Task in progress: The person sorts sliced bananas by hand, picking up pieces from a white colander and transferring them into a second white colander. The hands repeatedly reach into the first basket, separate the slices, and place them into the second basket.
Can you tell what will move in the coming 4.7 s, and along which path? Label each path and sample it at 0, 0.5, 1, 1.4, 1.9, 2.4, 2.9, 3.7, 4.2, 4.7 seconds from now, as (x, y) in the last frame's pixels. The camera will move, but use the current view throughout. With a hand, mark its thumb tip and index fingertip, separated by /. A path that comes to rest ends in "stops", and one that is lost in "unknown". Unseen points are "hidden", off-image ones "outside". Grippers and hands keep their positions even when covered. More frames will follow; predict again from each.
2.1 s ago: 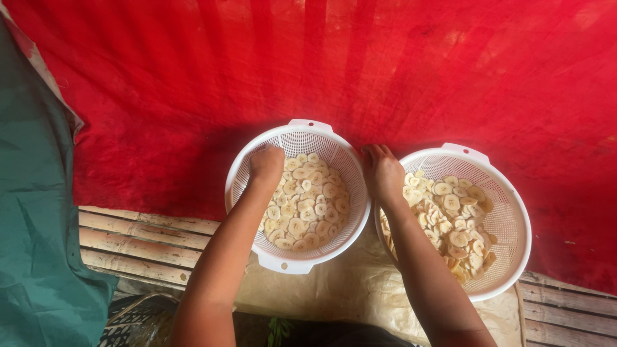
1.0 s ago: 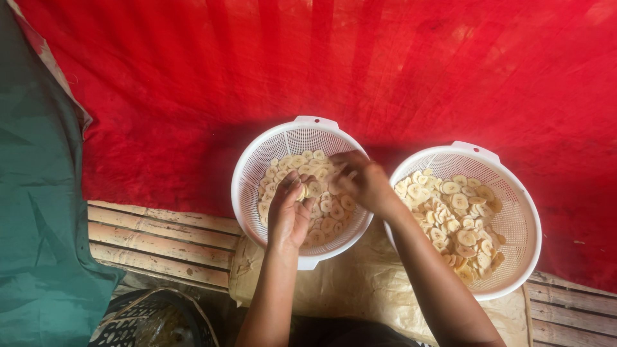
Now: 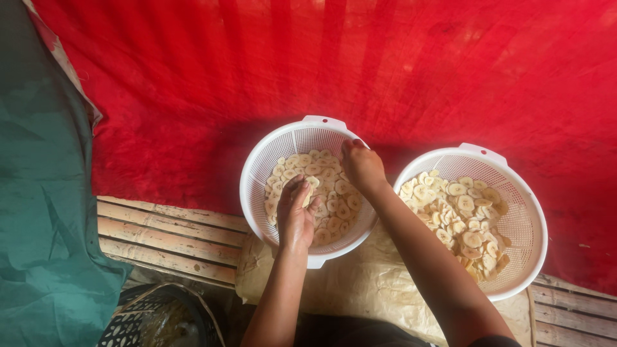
small stack of banana slices: (309, 189) (316, 192) (318, 196) (318, 197) (311, 195) (320, 192) (325, 183) hidden hidden hidden
left hand: (306, 185)/(300, 179) (314, 187)/(308, 182) (318, 190)/(315, 181) (318, 190)/(311, 183) (309, 189)/(303, 183) (319, 190)/(315, 184) (321, 183)/(320, 180) (308, 196)/(303, 186) (297, 170)/(300, 170) (297, 181)/(298, 173)
right hand: (344, 157)/(348, 151) (338, 161)/(337, 160) (345, 173)/(345, 171) (360, 159)/(366, 153) (352, 181)/(350, 173) (324, 183)/(324, 179) (332, 176)/(325, 179) (341, 191)/(340, 184) (314, 207)/(308, 206) (309, 183)/(312, 177)

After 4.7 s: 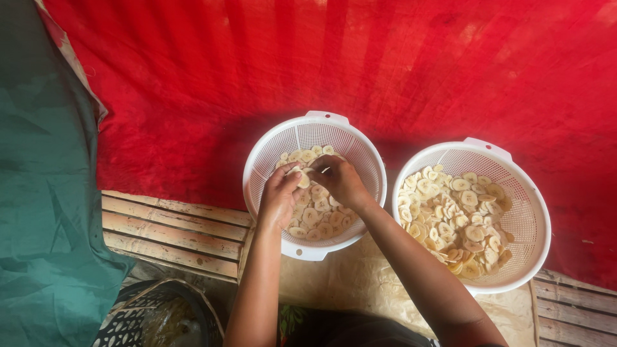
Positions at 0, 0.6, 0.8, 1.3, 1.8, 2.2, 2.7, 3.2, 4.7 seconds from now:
stuck-together banana slices: (301, 176) (278, 171) (273, 175) (308, 166) (284, 171) (296, 169) (300, 174) (306, 173) hidden
left hand: (299, 172)/(301, 164) (274, 177)/(262, 157) (285, 170)/(278, 157) (303, 176)/(303, 169) (284, 174)/(284, 165) (296, 174)/(297, 175) (300, 178)/(298, 176) (301, 178)/(300, 174) (370, 224)/(349, 228)
right hand: (311, 175)/(314, 168) (323, 177)/(320, 174) (325, 174)/(321, 169) (316, 164)/(312, 165) (313, 163)/(314, 159) (303, 173)/(301, 173) (309, 173)/(305, 175) (315, 166)/(309, 166) (381, 170)/(378, 160)

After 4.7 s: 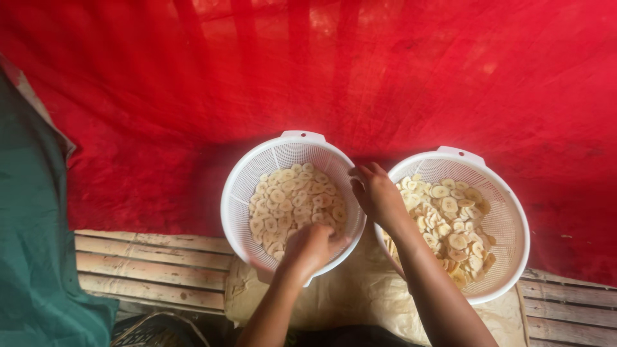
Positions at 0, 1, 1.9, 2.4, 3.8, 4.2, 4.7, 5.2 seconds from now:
banana slice: hidden (324, 219) (333, 207) (315, 205) hidden hidden hidden hidden
left hand: (350, 236)/(331, 242) (336, 223)/(337, 205) (327, 214)/(333, 212) (314, 210)/(314, 211) (288, 213)/(287, 213) (331, 219)/(328, 213) (340, 215)/(340, 207) (342, 214)/(343, 208)
right hand: (355, 182)/(352, 173) (370, 199)/(380, 207) (344, 205)/(344, 199) (320, 207)/(318, 196) (385, 196)/(383, 192) (386, 225)/(397, 200) (393, 243)/(396, 206) (397, 243)/(389, 207)

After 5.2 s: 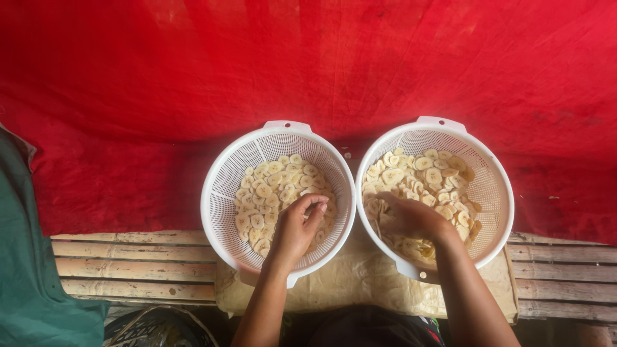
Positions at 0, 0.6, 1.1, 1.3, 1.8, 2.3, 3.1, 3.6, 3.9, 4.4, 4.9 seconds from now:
handful of banana slices: (384, 206) (376, 189) (293, 209) (293, 214) (283, 209) (259, 206) (273, 208) (267, 205) (269, 206) (272, 210) (273, 215)
left hand: (325, 206)/(326, 199) (331, 179)/(350, 171) (280, 192)/(296, 179) (281, 196)/(295, 181) (280, 199)/(279, 184) (253, 197)/(249, 185) (269, 202)/(267, 184) (261, 199)/(261, 185) (263, 198)/(262, 187) (269, 198)/(267, 190) (264, 197)/(269, 187)
right hand: (384, 227)/(374, 193) (383, 180)/(372, 176) (301, 214)/(290, 188) (298, 209)/(290, 189) (308, 178)/(299, 173) (312, 177)/(307, 165) (290, 178)/(288, 172) (299, 181)/(300, 181) (284, 187)/(282, 177) (283, 192)/(280, 187) (281, 205)/(277, 191)

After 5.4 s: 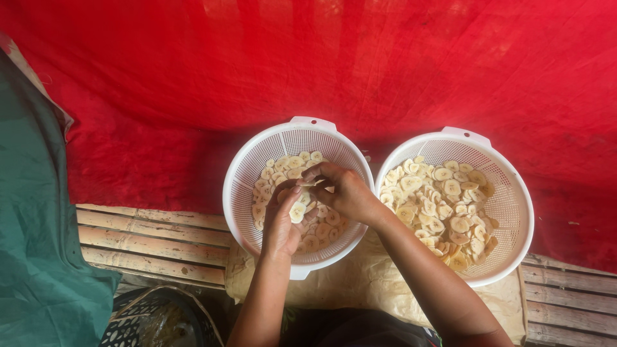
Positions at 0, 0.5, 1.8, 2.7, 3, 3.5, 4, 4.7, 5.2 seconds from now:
handful of banana slices: (300, 204) (283, 197) (281, 196) (271, 193) (276, 194) (279, 194) (267, 193) (267, 198) (266, 199)
left hand: (297, 190)/(296, 182) (281, 189)/(268, 182) (274, 190)/(268, 178) (269, 189)/(261, 181) (272, 190)/(267, 180) (273, 189)/(265, 186) (270, 191)/(257, 185) (268, 193)/(256, 186) (247, 194)/(255, 183)
right hand: (312, 192)/(306, 177) (313, 189)/(313, 181) (305, 158)/(302, 151) (304, 163)/(302, 154) (305, 160)/(300, 152) (290, 176)/(290, 172) (296, 158)/(296, 154) (270, 179)/(267, 174) (278, 168)/(275, 164)

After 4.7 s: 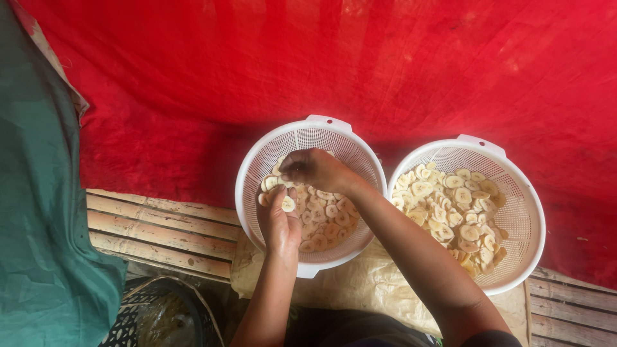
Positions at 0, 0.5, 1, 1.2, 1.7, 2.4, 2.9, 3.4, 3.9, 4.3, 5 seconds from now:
left hand: (282, 188)/(271, 180) (261, 188)/(269, 177) (272, 190)/(269, 180) (279, 185)/(277, 177) (281, 183)/(280, 178) (265, 181)/(266, 177) (265, 182)/(264, 178) (246, 183)/(257, 178) (265, 187)/(260, 178) (273, 182)/(274, 178) (265, 183)/(268, 178)
right hand: (285, 174)/(282, 170) (293, 164)/(290, 160) (294, 158)/(290, 151) (290, 176)/(288, 168) (294, 174)/(294, 169) (304, 162)/(303, 161) (307, 160)/(307, 157) (292, 157)/(290, 153) (290, 160)/(285, 152) (282, 176)/(280, 172) (301, 163)/(300, 158)

